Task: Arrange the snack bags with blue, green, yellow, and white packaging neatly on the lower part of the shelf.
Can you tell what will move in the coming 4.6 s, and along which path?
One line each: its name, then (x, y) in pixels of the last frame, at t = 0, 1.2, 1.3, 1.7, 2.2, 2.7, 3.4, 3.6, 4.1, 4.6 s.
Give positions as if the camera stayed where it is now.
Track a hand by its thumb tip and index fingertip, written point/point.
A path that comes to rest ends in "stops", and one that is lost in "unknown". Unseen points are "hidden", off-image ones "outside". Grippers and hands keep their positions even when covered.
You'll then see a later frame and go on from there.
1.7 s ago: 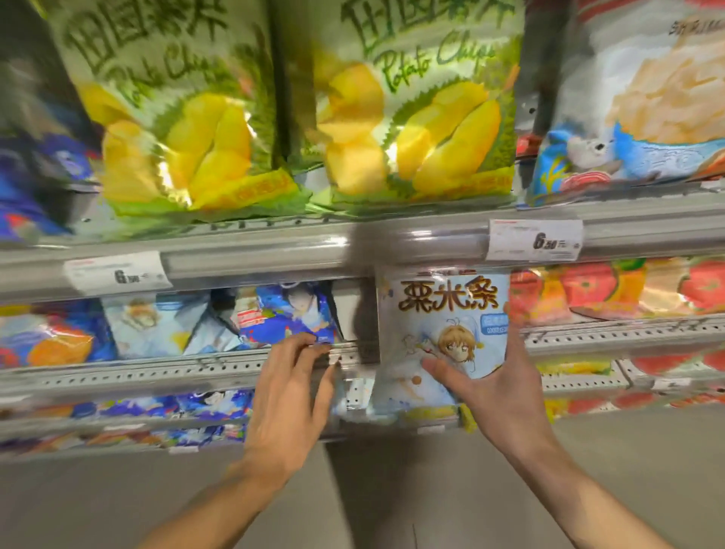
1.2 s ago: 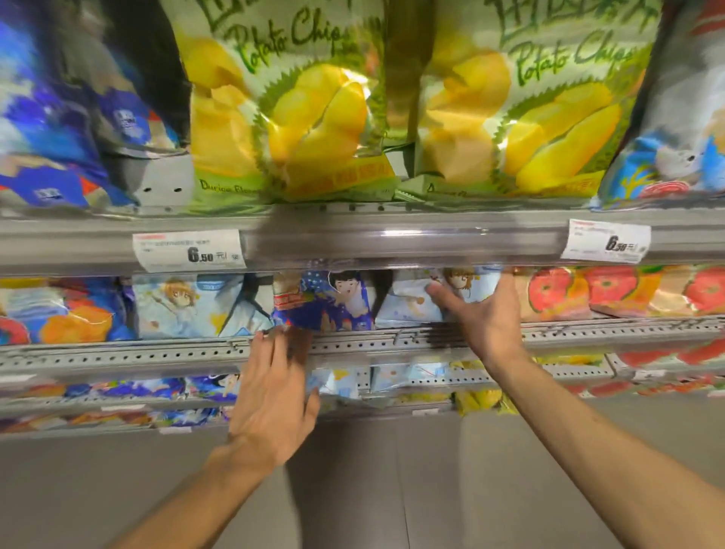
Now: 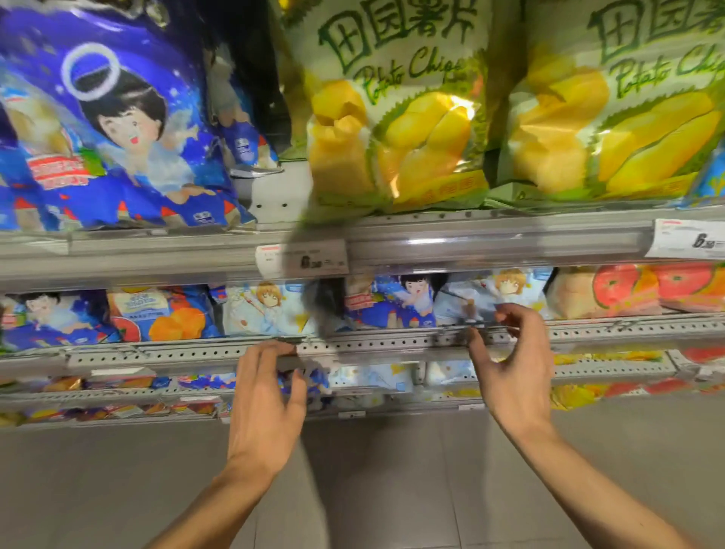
pale blue corn stick bag: (266, 308) (278, 303) (278, 304) (332, 302) (394, 296) stops
blue Lonely God snack bag: (391, 300) (382, 296) (386, 299) (483, 328) (545, 347) (428, 347) (278, 316) (276, 306) (274, 305) (301, 326)
left hand: (294, 379)/(293, 350) (269, 290)/(261, 287) (262, 285)/(251, 307) (327, 295)/(318, 270) (401, 301)/(371, 277) (314, 319)/(313, 315) (155, 393)/(154, 334) (159, 396)/(153, 338) (163, 397)/(154, 343) (164, 396)/(156, 336)
right hand: (472, 332)/(496, 310) (376, 286)/(403, 302) (375, 293)/(400, 294) (456, 365)/(479, 337) (515, 401)/(531, 366) (410, 407)/(436, 359) (236, 332)/(284, 295) (241, 315)/(279, 285) (230, 310)/(278, 287) (260, 340)/(288, 319)

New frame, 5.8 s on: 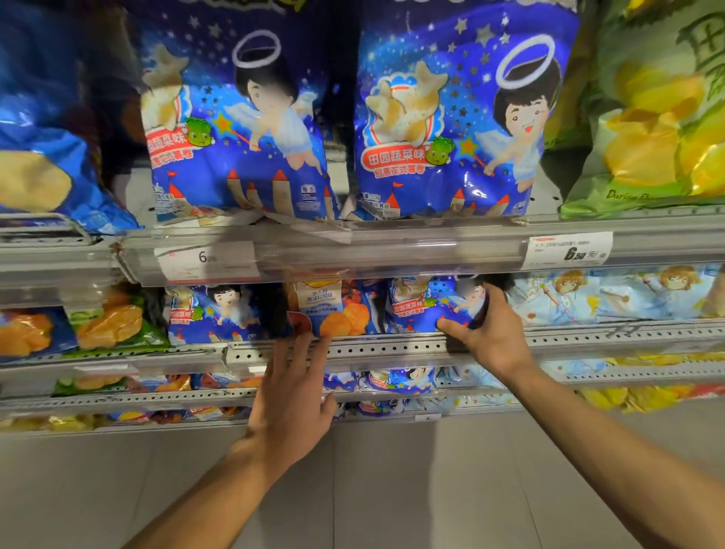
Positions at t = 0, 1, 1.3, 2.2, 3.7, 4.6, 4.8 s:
blue Lonely God snack bag: (436, 302) (451, 300) stops
blue Lonely God snack bag: (213, 312) (231, 312) (238, 315) (226, 320) (326, 306) stops
blue Lay's chip bag: (331, 308) (319, 307) (320, 308) (342, 317) (355, 433) (199, 321) (195, 311)
left hand: (335, 394)/(325, 331) (207, 311)/(184, 334) (224, 309)/(215, 305) (201, 293)/(208, 294) (261, 313)/(265, 313) (85, 425)/(79, 367) (87, 429)/(78, 370)
right hand: (439, 324)/(468, 289) (292, 310)/(329, 287) (292, 306)/(332, 289) (301, 320)/(353, 293) (310, 473)/(358, 436) (160, 309)/(205, 297) (182, 302)/(195, 293)

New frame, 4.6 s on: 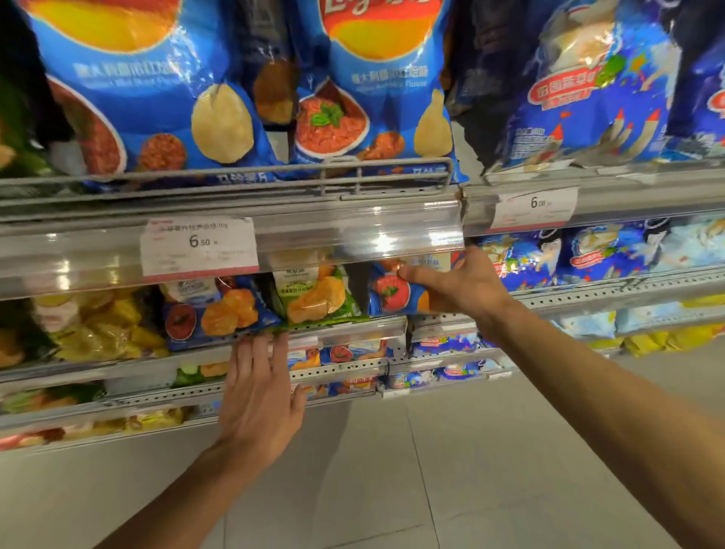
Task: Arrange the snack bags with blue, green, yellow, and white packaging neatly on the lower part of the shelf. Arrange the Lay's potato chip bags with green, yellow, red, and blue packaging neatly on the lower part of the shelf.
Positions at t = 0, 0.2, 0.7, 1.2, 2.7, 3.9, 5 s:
blue Lay's chip bag: (413, 283) (394, 275) (385, 282) (387, 283) (399, 280) stops
blue Lay's chip bag: (215, 308) (215, 308) (215, 308) (215, 308) (206, 306) (306, 295) (310, 296)
green Lay's cucumber chip bag: (312, 294) (312, 294) (312, 294) (312, 294) (298, 292) (405, 356) (177, 311)
left hand: (300, 397)/(278, 342) (300, 401)/(276, 345) (308, 397)/(279, 339) (303, 387)/(277, 329) (205, 296)/(183, 285) (315, 292)/(286, 272) (63, 429)/(34, 363)
right hand: (399, 270)/(420, 259) (391, 266)/(409, 255) (372, 283)/(380, 274) (403, 294)/(431, 269) (269, 288)/(304, 279) (376, 401)/(408, 369) (169, 308)/(198, 286)

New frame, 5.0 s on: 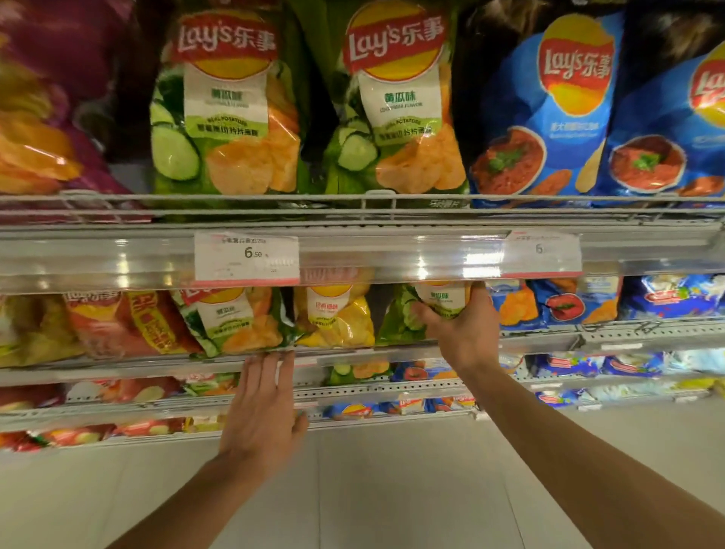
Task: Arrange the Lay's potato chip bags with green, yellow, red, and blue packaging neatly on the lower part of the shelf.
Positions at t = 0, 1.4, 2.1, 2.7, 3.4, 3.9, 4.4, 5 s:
green Lay's cucumber chip bag: (431, 308) (410, 312) stops
green Lay's cucumber chip bag: (232, 319) (232, 319) (221, 315) (229, 317) (196, 317) (258, 314) (325, 303) (289, 318)
yellow Lay's chip bag: (334, 310) (334, 310) (320, 314) (327, 315) (303, 314) (395, 341) (460, 350) (341, 357)
left hand: (314, 404)/(289, 344) (262, 391)/(253, 356) (204, 322)/(171, 290) (233, 319)/(205, 293) (196, 318)/(194, 302) (263, 310)/(239, 297) (336, 311)/(302, 294) (271, 344)/(261, 330)
right hand: (413, 305)/(444, 288) (405, 338)/(426, 320) (287, 320)/(335, 306) (290, 321)/(343, 294) (268, 327)/(324, 300) (354, 367)/(410, 333) (425, 384)/(477, 347) (301, 400)/(351, 362)

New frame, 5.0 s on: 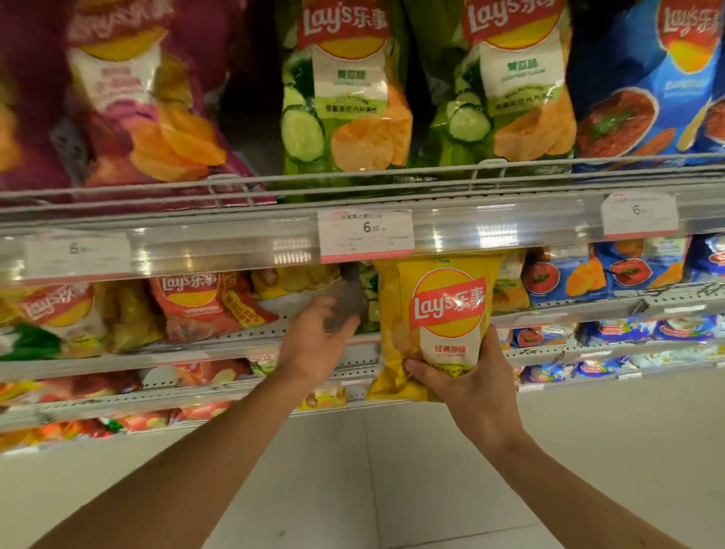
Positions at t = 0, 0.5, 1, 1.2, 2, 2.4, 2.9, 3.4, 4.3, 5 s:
yellow Lay's chip bag: (439, 326) (294, 313) (304, 298) (302, 297) (284, 306) stops
yellow Lay's chip bag: (79, 317) (79, 317) (79, 317) (79, 317) (79, 317) (95, 307) (107, 303) (94, 310) (213, 301) (219, 308)
red Lay's barbecue chip bag: (204, 303) (204, 303) (204, 303) (204, 303) (204, 303) (203, 306) (211, 306) (172, 326) (328, 343) (138, 362)
left hand: (358, 320)/(344, 308) (204, 399)/(191, 341) (211, 406)/(195, 344) (215, 405)/(194, 343) (68, 390)/(43, 358) (94, 333)/(59, 300) (101, 317)/(79, 289) (94, 323)/(82, 298) (225, 308)/(195, 288) (26, 360)/(35, 342)
right hand: (403, 368)/(448, 331) (264, 342)/(318, 309) (282, 319)/(328, 287) (280, 317)/(331, 287) (209, 366)/(237, 343) (148, 326)/(222, 273) (165, 314)/(233, 272) (117, 357)/(196, 306) (263, 384)/(346, 339) (22, 417)/(166, 351)

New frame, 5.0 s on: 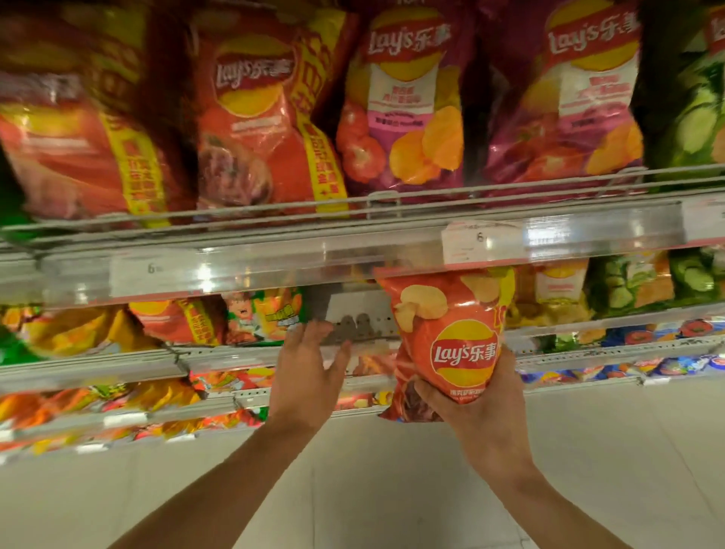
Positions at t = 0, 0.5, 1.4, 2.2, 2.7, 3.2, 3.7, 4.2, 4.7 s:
red Lay's barbecue chip bag: (450, 343) (366, 300) (358, 302) (334, 309) (334, 309) (334, 309) (334, 309) (334, 309) hidden
red Lay's barbecue chip bag: (179, 320) (179, 320) (179, 320) (185, 317) (170, 314) (165, 316) (226, 308) (262, 303) (218, 322)
green Orion potato stick bag: (264, 315) (264, 315) (264, 315) (264, 318) (256, 317) (263, 334) (295, 389) (399, 363) (267, 371)
left hand: (347, 342)/(334, 327) (251, 378)/(237, 338) (238, 371)/(225, 343) (190, 320)/(183, 308) (175, 321)/(177, 300) (170, 312)/(166, 294) (238, 308)/(223, 303) (279, 308)/(250, 296) (181, 365)/(178, 341)
right hand: (410, 388)/(476, 333) (333, 313)/(396, 283) (336, 322)/(398, 284) (233, 316)/(305, 281) (232, 310)/(292, 285) (233, 338)/(287, 305) (281, 456)/(315, 379) (362, 416)/(401, 379) (213, 439)/(272, 389)

